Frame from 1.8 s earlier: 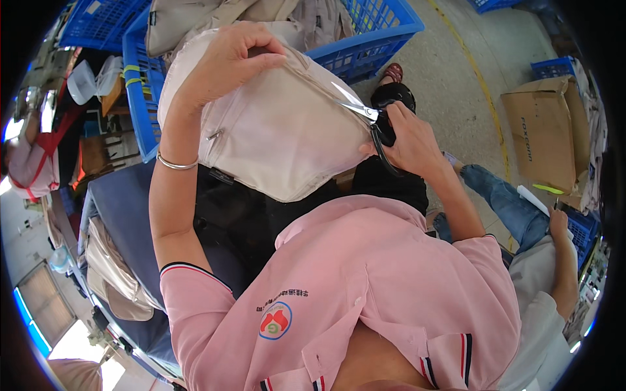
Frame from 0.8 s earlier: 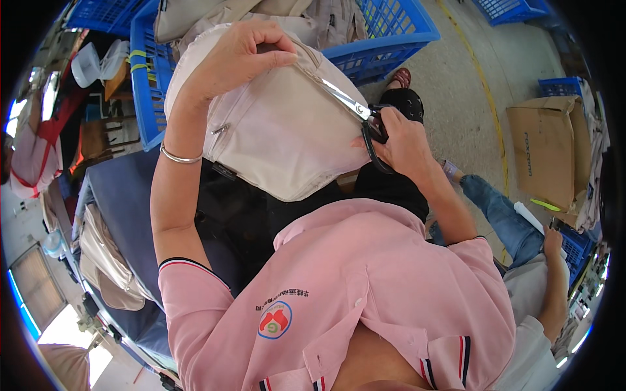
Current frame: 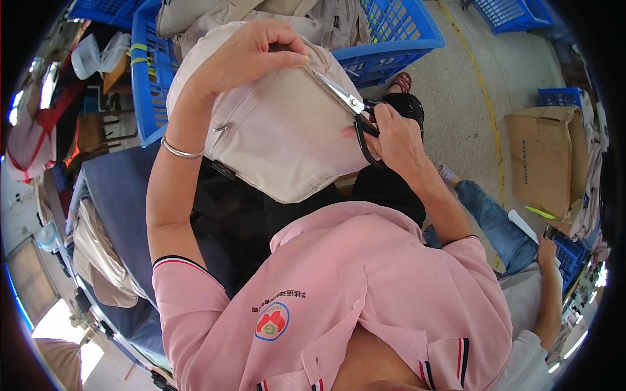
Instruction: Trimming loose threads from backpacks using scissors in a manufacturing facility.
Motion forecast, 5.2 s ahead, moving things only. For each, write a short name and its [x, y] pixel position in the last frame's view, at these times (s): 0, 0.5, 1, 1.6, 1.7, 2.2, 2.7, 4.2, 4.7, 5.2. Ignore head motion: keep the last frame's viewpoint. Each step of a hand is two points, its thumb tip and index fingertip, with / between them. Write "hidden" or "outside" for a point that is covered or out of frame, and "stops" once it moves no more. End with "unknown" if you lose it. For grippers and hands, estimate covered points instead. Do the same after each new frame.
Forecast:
black-handled scissors: [359, 108] [371, 91] [410, 107] [436, 88] [425, 107] [391, 121] [390, 121] [358, 131] [435, 107] [363, 138]
beige backpack: [274, 119] [283, 113] [283, 108] [292, 97] [296, 97] [298, 96] [296, 96] [261, 101] [166, 165] [254, 152]
left hand: [303, 62]/[298, 63] [303, 42]/[306, 29] [231, 161]/[208, 156] [364, 74]/[362, 70] [362, 73]/[359, 70] [358, 75]/[355, 71] [357, 74]/[356, 73] [212, 161]/[213, 154] [99, 210]/[91, 202] [214, 84]/[217, 82]
right hand: [348, 136]/[377, 119] [365, 105]/[371, 109] [384, 125]/[388, 120] [406, 97]/[414, 96] [403, 119]/[409, 118] [369, 140]/[397, 135] [375, 141]/[402, 137] [344, 135]/[351, 134] [411, 113]/[411, 110] [348, 170]/[377, 139]

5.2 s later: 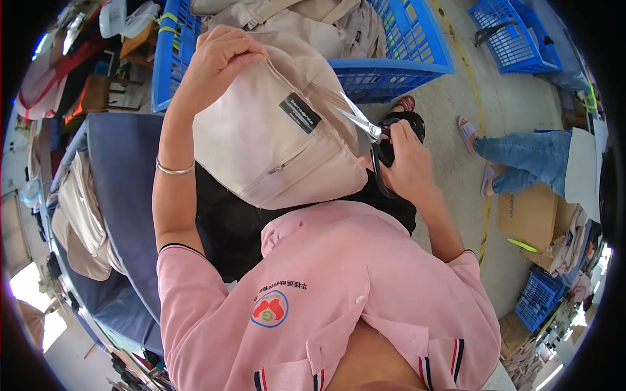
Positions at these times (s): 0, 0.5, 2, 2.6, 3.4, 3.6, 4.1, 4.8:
black-handled scissors: [377, 135] [351, 133] [378, 132] [346, 85] [377, 65] [372, 57] [381, 56] [395, 47]
beige backpack: [276, 127] [258, 131] [282, 116] [273, 118] [300, 98] [298, 100] [288, 104] [287, 103]
left hand: [256, 55]/[258, 55] [258, 56]/[261, 55] [217, 113]/[187, 111] [274, 51]/[264, 39] [325, 47]/[326, 36] [326, 45]/[328, 36] [329, 47]/[329, 34] [338, 51]/[339, 41]
right hand: [359, 161]/[388, 139] [335, 163]/[371, 143] [365, 137]/[377, 149] [335, 102]/[347, 98] [360, 95]/[399, 80] [358, 89]/[398, 69] [373, 87]/[405, 64] [399, 83]/[426, 53]

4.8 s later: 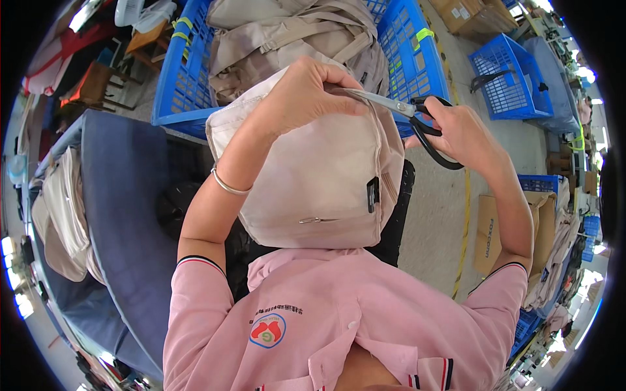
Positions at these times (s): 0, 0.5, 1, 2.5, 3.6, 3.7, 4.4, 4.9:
black-handled scissors: [409, 110] [413, 110] [414, 107] [395, 170] [391, 187] [391, 190] [390, 188] [400, 171]
beige backpack: [311, 164] [315, 164] [317, 165] [50, 178] [62, 220] stops
beige backpack: [298, 37] [298, 37] [298, 37] [298, 37] [345, 43] [347, 48] [415, 22] [340, 117]
left hand: [359, 109]/[360, 98] [369, 116]/[369, 101] [371, 120]/[373, 107] [24, 267]/[24, 263] [297, 93]/[311, 70] [299, 95]/[318, 73] outside [225, 178]/[236, 174]
right hand: [407, 147]/[436, 119] [414, 145]/[441, 116] [425, 143]/[446, 108] [389, 172]/[391, 187] [380, 195]/[395, 202] [381, 198]/[395, 205] [378, 194]/[392, 201] [394, 175]/[378, 179]

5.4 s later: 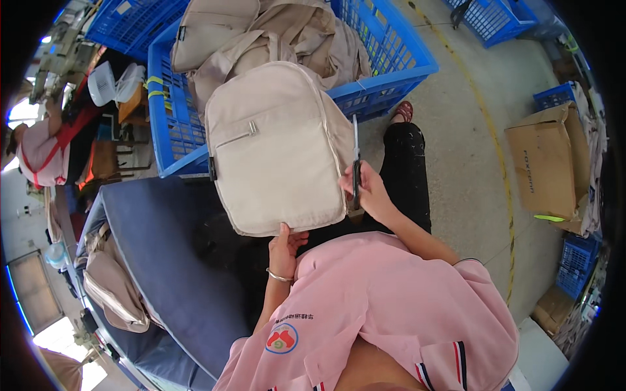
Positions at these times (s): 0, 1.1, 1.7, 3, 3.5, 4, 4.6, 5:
black-handled scissors: [356, 161] [389, 146] [375, 158] [386, 153] [357, 136] [343, 118] [379, 118] [416, 118]
beige backpack: [279, 149] [313, 153] [314, 154] [303, 146] [286, 150] [285, 151] [235, 152] [258, 179]
left hand: [280, 222]/[298, 225] [348, 108]/[348, 105] [345, 113]/[342, 111] [234, 157]/[220, 151] [236, 203]/[239, 199] [238, 203]/[241, 199] [166, 222]/[163, 214] [166, 148]/[168, 139]
right hand: [343, 178]/[348, 176] [387, 167]/[394, 155] [366, 180]/[386, 168] [373, 165]/[383, 174] [344, 148]/[361, 152] [329, 134]/[355, 133] [368, 121]/[368, 132] [406, 125]/[396, 130]

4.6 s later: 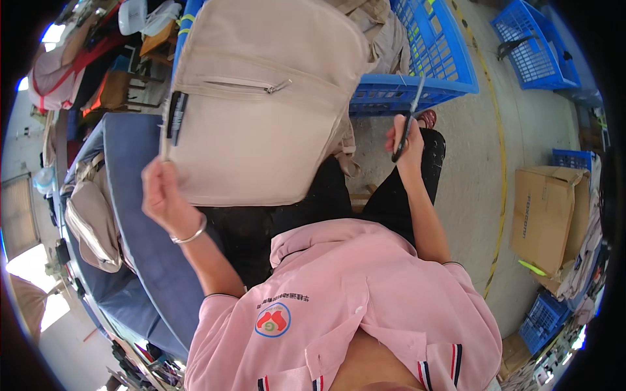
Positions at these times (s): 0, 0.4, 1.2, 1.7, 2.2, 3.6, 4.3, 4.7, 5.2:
black-handled scissors: [410, 117] [447, 130] [375, 123] [379, 126] [384, 123] [383, 115] [337, 86] [340, 87] [336, 78]
beige backpack: [259, 108] [283, 142] [317, 145] [311, 140] [313, 138] [277, 120] [281, 119] stops
left hand: [165, 164]/[163, 156] [189, 82]/[195, 73] [294, 77]/[295, 80] [303, 76]/[305, 78] [311, 71]/[314, 65] [231, 134]/[230, 127] [233, 137]/[231, 128] stops
right hand: [399, 117]/[395, 128] [436, 133]/[424, 134] [370, 155]/[397, 132] [375, 149]/[396, 136] [377, 145]/[402, 136] [368, 123]/[367, 134] [321, 105]/[356, 110] [322, 107]/[357, 109] [317, 100]/[355, 105]

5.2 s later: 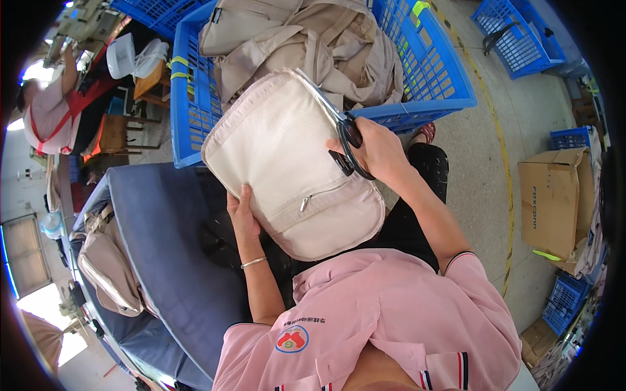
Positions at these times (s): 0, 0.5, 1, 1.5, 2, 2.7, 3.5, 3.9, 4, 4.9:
black-handled scissors: [340, 118] [337, 108] [335, 101] [341, 103] [387, 138] [402, 162] [402, 174] [400, 171] [398, 168] [403, 138]
beige backpack: [291, 166] [293, 166] [297, 168] [295, 168] [294, 164] [74, 252] [98, 260] stops
beige backpack: [243, 22] [243, 22] [243, 22] [243, 22] [243, 22] [243, 22] [250, 8] [263, 4] outside [319, 166]
left hand: [246, 185]/[240, 175] [247, 186]/[242, 176] [248, 188]/[243, 177] [243, 189]/[239, 179] [261, 205]/[264, 197] [88, 283]/[89, 280] [228, 18]/[201, 7] [238, 25]/[218, 27] [227, 13]/[205, 21] [273, 186]/[269, 180]
right hand: [325, 146]/[361, 143] [321, 135]/[358, 128] [323, 130]/[360, 121] [328, 128]/[365, 124] [381, 157]/[397, 159] [396, 178]/[415, 180] [391, 181]/[411, 180] [390, 177]/[409, 177] [391, 177]/[408, 176] [390, 153]/[408, 148]

